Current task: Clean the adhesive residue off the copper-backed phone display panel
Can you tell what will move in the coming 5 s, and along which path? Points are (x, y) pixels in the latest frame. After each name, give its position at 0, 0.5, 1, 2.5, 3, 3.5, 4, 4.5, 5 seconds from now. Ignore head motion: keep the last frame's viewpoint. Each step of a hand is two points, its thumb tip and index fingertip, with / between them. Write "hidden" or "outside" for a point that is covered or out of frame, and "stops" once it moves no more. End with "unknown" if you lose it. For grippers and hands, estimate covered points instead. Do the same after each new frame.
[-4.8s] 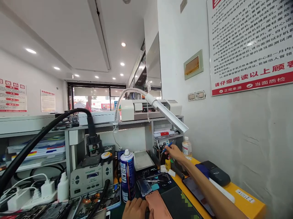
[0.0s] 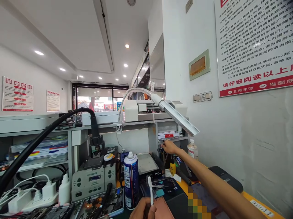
white toothbrush: hidden hidden (152, 193) hidden hidden outside outside outside outside

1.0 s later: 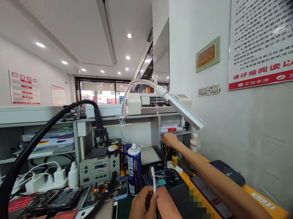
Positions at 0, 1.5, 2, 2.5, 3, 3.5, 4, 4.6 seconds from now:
white toothbrush: (154, 182) hidden hidden outside outside (187, 212) (187, 214) (188, 215)
left hand: (157, 191)/(158, 196) outside outside outside outside outside stops

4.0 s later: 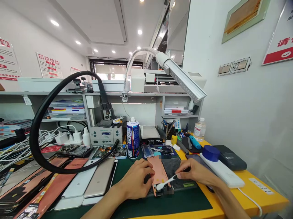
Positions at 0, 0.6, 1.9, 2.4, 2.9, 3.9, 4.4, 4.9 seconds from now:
right hand: (176, 176)/(174, 176) (175, 176)/(175, 175) (175, 175)/(179, 180) (174, 172)/(185, 176) (174, 171)/(187, 174) (176, 175)/(183, 177) stops

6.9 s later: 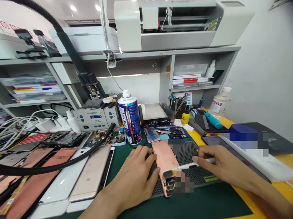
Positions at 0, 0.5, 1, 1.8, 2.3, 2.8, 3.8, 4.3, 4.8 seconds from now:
white toothbrush: (189, 165) (189, 170) (188, 171) (215, 213) hidden hidden hidden (177, 180) hidden
blue aerosol spray can: (130, 120) (130, 120) (130, 120) (127, 127) hidden outside outside outside hidden
left hand: (158, 168)/(160, 160) (158, 168)/(160, 161) (156, 165)/(160, 157) (132, 115)/(124, 110) unknown
right hand: (191, 159)/(207, 166) (193, 159)/(205, 165) (196, 159)/(205, 165) (232, 167)/(233, 170) unknown

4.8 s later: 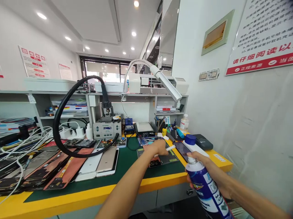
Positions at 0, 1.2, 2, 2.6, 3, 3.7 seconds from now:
blue aerosol spray can: (208, 193) (192, 200) (187, 188) stops
right hand: (186, 154)/(187, 172) (165, 154)/(165, 166) (157, 152)/(158, 159) unknown

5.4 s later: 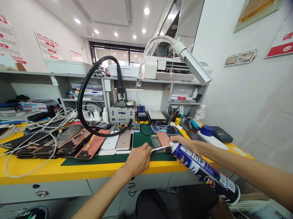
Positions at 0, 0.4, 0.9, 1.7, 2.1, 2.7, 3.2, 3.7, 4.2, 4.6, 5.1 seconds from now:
white toothbrush: (155, 150) (155, 150) (154, 150) (155, 149) (155, 149) (156, 148) (156, 142) (178, 152) (194, 150) (186, 154) (180, 157)
blue aerosol spray can: (205, 172) (204, 172) (208, 171) (192, 133) (150, 114) (148, 117) stops
left hand: (150, 152)/(151, 153) (150, 152)/(152, 153) (150, 152)/(152, 152) (150, 152)/(153, 151) (150, 151)/(152, 151) (149, 151)/(153, 150) (155, 144)/(156, 146) (177, 148)/(176, 156) unknown

